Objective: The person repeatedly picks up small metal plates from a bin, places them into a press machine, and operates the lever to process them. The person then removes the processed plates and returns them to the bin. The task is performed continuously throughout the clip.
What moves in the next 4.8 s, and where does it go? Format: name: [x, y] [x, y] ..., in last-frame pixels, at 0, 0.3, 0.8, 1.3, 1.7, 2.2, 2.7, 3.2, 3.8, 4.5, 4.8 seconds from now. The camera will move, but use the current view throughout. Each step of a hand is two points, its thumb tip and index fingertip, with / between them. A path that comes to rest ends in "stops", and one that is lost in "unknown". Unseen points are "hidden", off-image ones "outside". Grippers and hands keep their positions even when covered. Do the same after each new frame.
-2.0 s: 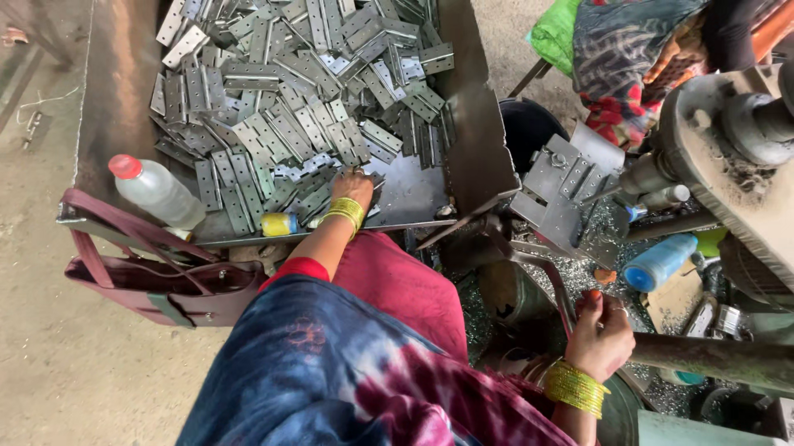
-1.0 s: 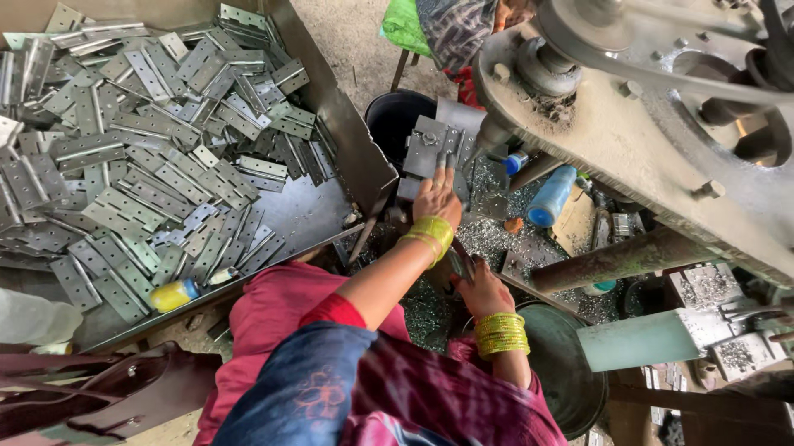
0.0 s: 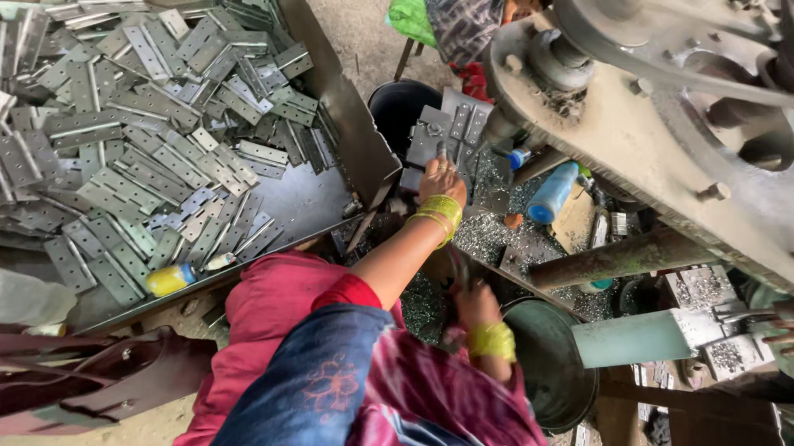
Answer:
steel hinge plate: [465, 129] [464, 125] [464, 114] [467, 106] [467, 106] [467, 106] [467, 106] hidden hidden hidden hidden
steel hinge plate: hidden hidden hidden [458, 185] [459, 167] [449, 155] [453, 168] [449, 153] [453, 141] hidden hidden
steel hinge plate: hidden hidden hidden hidden hidden hidden hidden hidden hidden [249, 218] [289, 187]
left hand: [450, 187]/[448, 175] [453, 178]/[449, 171] [452, 163]/[451, 148] [447, 204]/[449, 192] [475, 185]/[463, 186] [446, 186]/[443, 173] [447, 200]/[441, 202] [454, 185]/[451, 184] [453, 170]/[448, 162] [270, 221]/[265, 219] [310, 189]/[307, 188]
right hand: [458, 293]/[468, 291] [455, 288]/[469, 289] [458, 292]/[466, 291] [483, 253]/[494, 248] [491, 242]/[497, 243] [457, 278]/[469, 277] [450, 288]/[464, 291] [448, 289]/[461, 291] [453, 289]/[462, 289] [457, 288]/[470, 292] [473, 284]/[489, 279]

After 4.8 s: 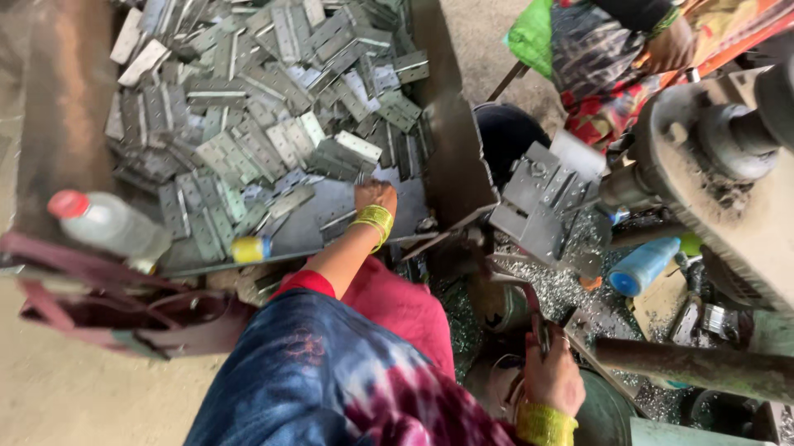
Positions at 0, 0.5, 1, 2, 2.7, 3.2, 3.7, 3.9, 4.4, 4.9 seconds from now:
curved metal press lever: [531, 300] [541, 285] [538, 278] [532, 293] [519, 293] [512, 303] [504, 306] [518, 301] [545, 300] [531, 289]
steel hinge plate: [370, 183] [393, 191] [397, 207] [549, 195] [562, 173] [574, 154] [576, 140] hidden hidden hidden
steel hinge plate: hidden hidden hidden hidden hidden hidden hidden hidden [570, 199] [545, 195]
left hand: [389, 191]/[386, 189] [398, 179]/[397, 177] [392, 216]/[396, 209] [534, 251]/[534, 230] [535, 229]/[529, 219] [538, 216]/[536, 206] [543, 204]/[547, 188] [536, 215]/[545, 197] [571, 224]/[567, 215] [528, 232]/[524, 223]
right hand: [532, 335]/[550, 334] [557, 314]/[571, 319] [538, 302]/[549, 296] [534, 300]/[563, 290] [505, 324]/[519, 326] [501, 328]/[513, 336] [491, 332]/[503, 339] [515, 324]/[532, 328] [568, 298]/[572, 299] [537, 304]/[553, 301]

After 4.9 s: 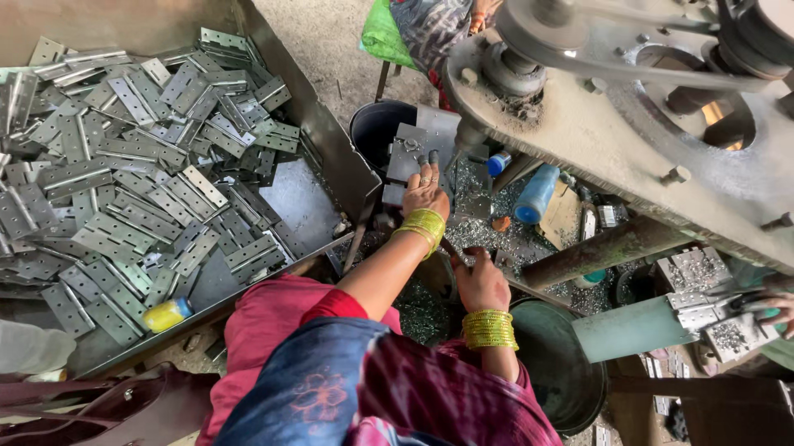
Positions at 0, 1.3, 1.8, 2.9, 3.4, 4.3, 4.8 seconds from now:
curved metal press lever: [450, 250] [448, 267] [452, 264] [451, 248] [446, 244] [448, 253] [451, 251]
steel hinge plate: [433, 167] [429, 157] [431, 151] hidden hidden hidden hidden
steel hinge plate: hidden hidden hidden [242, 240] [359, 203] [433, 159] [436, 152]
left hand: [432, 204]/[427, 197] [432, 184]/[427, 185] [437, 182]/[432, 167] [272, 236]/[266, 230] [345, 204]/[356, 198] [438, 209]/[429, 209] [441, 211]/[431, 207]
right hand: [459, 260]/[472, 254] [448, 299]/[459, 299] [452, 299]/[464, 296] [469, 270]/[478, 267] [463, 262]/[474, 260] [447, 276]/[467, 261] [451, 273]/[471, 269]

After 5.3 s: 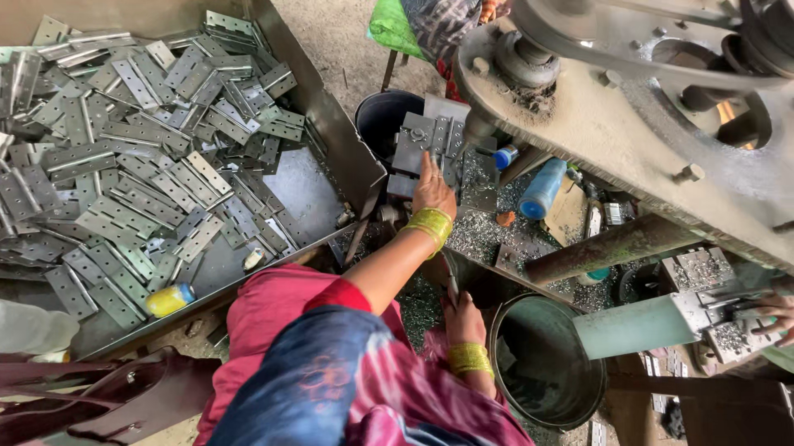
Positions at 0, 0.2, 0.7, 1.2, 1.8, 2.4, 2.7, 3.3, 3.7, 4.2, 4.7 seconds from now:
curved metal press lever: [449, 273] [450, 265] [453, 255] [453, 250] [446, 270] [444, 268] [448, 238] [449, 240] [446, 271] stops
steel hinge plate: [447, 140] [444, 141] [445, 140] [446, 132] [449, 116] [449, 112] [448, 108] [448, 108] [448, 108] hidden hidden
steel hinge plate: hidden hidden hidden hidden hidden hidden [442, 191] [436, 189] [441, 181] [441, 176] [442, 163]
left hand: [451, 194]/[443, 183] [443, 201]/[436, 189] [437, 204]/[429, 207] [438, 197]/[431, 200] [444, 180]/[437, 178] [439, 166]/[439, 149] [429, 211]/[432, 199] [431, 202]/[433, 182] [435, 203]/[433, 186] [438, 211]/[430, 210] [437, 187]/[433, 183]
right hand: [447, 291]/[461, 290] [449, 289]/[463, 290] [459, 278]/[473, 280] [456, 281]/[470, 284] [448, 292]/[466, 287] [441, 300]/[454, 303] [464, 254]/[470, 249] [453, 251]/[466, 250] [445, 296]/[460, 296] stops

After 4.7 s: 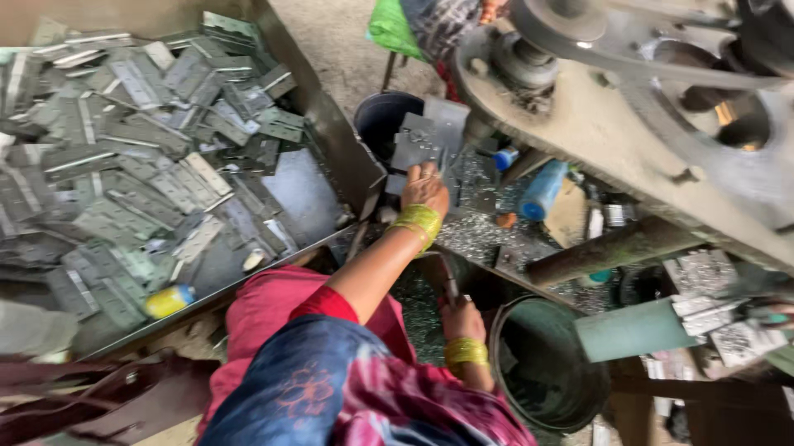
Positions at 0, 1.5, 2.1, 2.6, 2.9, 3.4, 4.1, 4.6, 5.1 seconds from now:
curved metal press lever: [447, 270] [455, 237] [451, 237] [448, 235] [450, 238] [453, 243] [451, 252] [451, 260] [445, 272]
steel hinge plate: hidden [235, 213] [230, 212] [258, 200] [440, 194] [441, 151] [443, 141] [448, 131] [450, 117]
left hand: [437, 188]/[433, 184] [256, 215]/[243, 206] [257, 238]/[244, 212] [261, 204]/[264, 201] [428, 187]/[432, 163] [441, 206]/[434, 203] [438, 205]/[431, 199] [442, 194]/[434, 192] [442, 177]/[437, 169]
right hand: [444, 297]/[457, 300] [496, 228]/[500, 228] [480, 230]/[487, 229] [473, 242]/[483, 238] [468, 244]/[479, 243] [462, 247]/[475, 244] [451, 283]/[469, 280] [452, 290]/[465, 293] [445, 296]/[460, 299]

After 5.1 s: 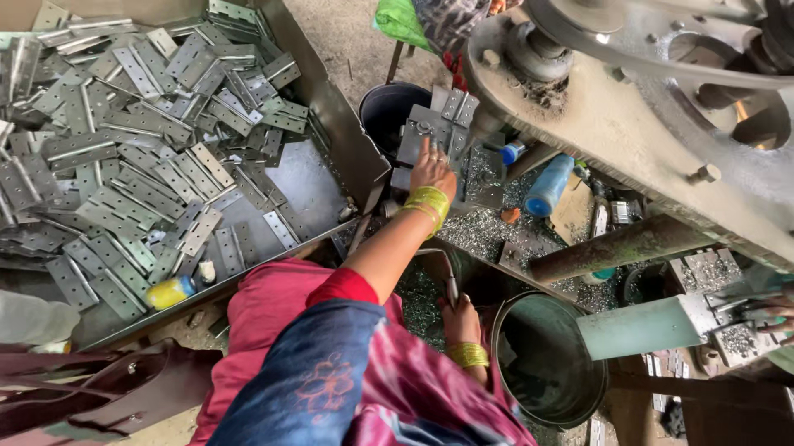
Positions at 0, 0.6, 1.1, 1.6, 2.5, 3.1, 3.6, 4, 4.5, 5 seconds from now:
curved metal press lever: [448, 266] [448, 267] [464, 245] [464, 245] [446, 266] [455, 255] [453, 254] [454, 258] [457, 226] [456, 228]
steel hinge plate: hidden hidden [478, 191] [478, 164] [435, 168] [446, 148] [444, 138] hidden hidden hidden
steel hinge plate: hidden hidden hidden hidden hidden hidden hidden hidden [213, 222] [203, 234]
left hand: [446, 170]/[441, 162] [445, 164]/[445, 149] [463, 194]/[442, 158] [468, 180]/[469, 170] [442, 185]/[440, 170] [440, 177]/[436, 173] [442, 168]/[441, 152] [435, 177]/[448, 163] [233, 219]/[216, 212] [235, 229]/[214, 220]
right hand: [447, 290]/[462, 293] [442, 294]/[459, 295] [484, 232]/[497, 228] [486, 233]/[495, 231] [443, 296]/[459, 293] [453, 285]/[468, 282] [453, 285]/[467, 285] [455, 298]/[468, 294] [496, 246]/[511, 256] [489, 249]/[505, 258]

